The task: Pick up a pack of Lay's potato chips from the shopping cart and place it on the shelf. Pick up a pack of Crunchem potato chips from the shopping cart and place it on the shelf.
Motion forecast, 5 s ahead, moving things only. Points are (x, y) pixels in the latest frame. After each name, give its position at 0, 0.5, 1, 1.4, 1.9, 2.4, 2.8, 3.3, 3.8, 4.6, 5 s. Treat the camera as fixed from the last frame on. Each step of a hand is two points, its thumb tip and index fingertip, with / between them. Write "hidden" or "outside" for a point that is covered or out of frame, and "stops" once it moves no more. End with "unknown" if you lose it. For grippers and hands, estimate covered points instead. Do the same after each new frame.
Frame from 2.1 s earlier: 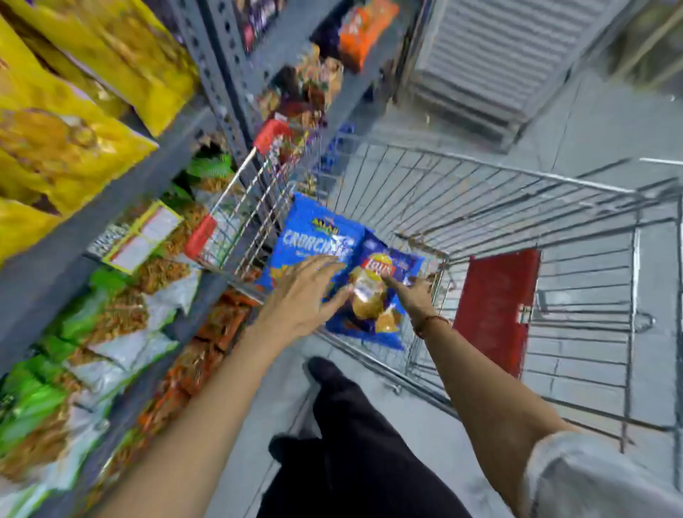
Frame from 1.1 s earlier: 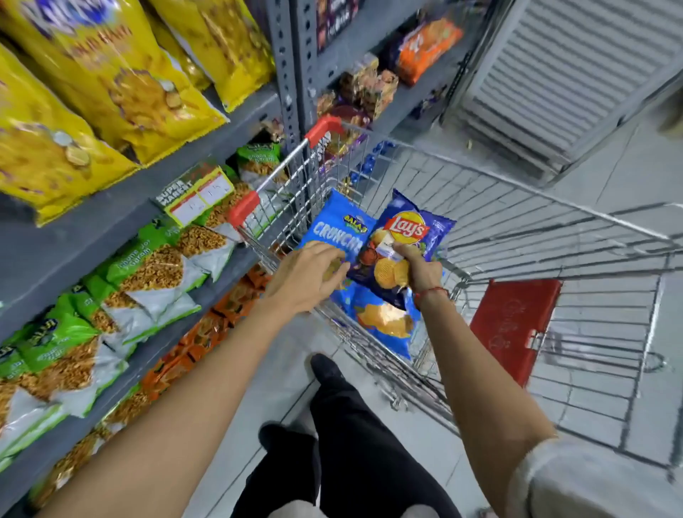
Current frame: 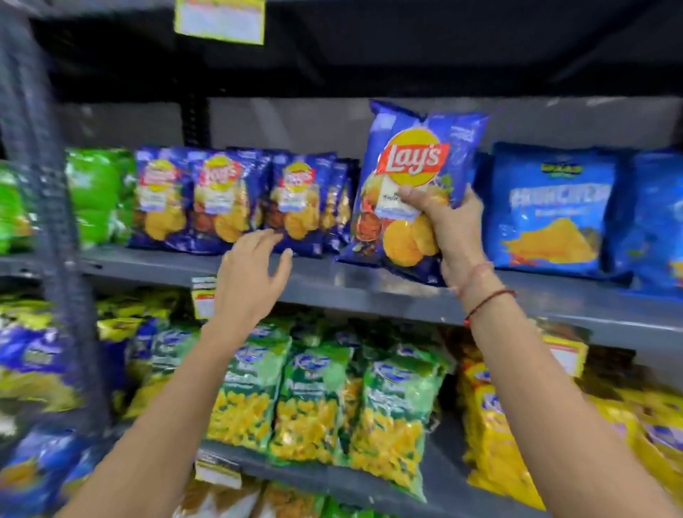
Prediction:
dark blue Lay's chips bag: (411, 192) (309, 209) (307, 214) stops
blue Balaji Crunchem chips bag: outside outside outside outside outside outside outside outside outside outside (598, 214)
left hand: (287, 254)/(277, 240) (261, 264)/(260, 281) (263, 263)/(262, 275) (352, 275)/(353, 271) outside outside outside outside outside (646, 218)/(610, 203) (582, 226)/(549, 216)
right hand: (396, 197)/(414, 180) (291, 206)/(323, 196) (303, 203)/(338, 199) (423, 248)/(444, 241) outside outside outside outside outside outside (605, 205)/(624, 209)

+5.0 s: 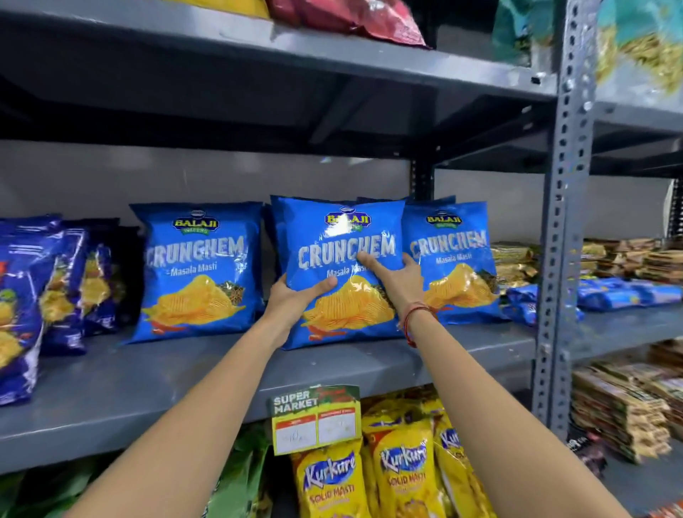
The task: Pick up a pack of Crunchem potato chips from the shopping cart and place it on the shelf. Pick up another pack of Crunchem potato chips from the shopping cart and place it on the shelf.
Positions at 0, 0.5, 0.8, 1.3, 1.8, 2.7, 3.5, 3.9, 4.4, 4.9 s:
blue Balaji Crunchem chips bag: outside outside outside outside outside outside (433, 300) (224, 263) (191, 287) (181, 290)
left hand: (337, 279)/(319, 269) (332, 276)/(288, 254) (465, 374)/(458, 351) outside outside outside (408, 361)/(375, 291) (217, 301)/(201, 259) (186, 313)/(174, 285) (121, 325)/(93, 284)
right hand: (357, 254)/(376, 254) (396, 268)/(425, 262) (525, 374)/(539, 373) outside outside outside (445, 305)/(469, 286) (245, 258)/(289, 260) (202, 265)/(254, 266) (215, 254)/(274, 230)

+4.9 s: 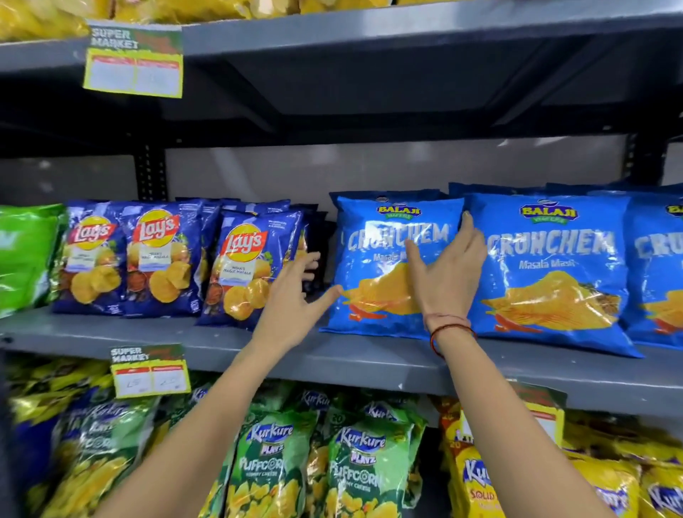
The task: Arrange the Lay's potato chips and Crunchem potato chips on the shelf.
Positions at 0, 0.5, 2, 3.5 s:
dark blue Lay's chips bag: (248, 267) (246, 271) (227, 262) (227, 262)
left hand: (340, 288)/(320, 254) (210, 320)/(194, 306) (229, 294)/(230, 287) (337, 226)/(304, 214)
right hand: (410, 237)/(466, 216) (236, 285)/(279, 272) (301, 245)/(325, 235) (425, 213)/(467, 200)

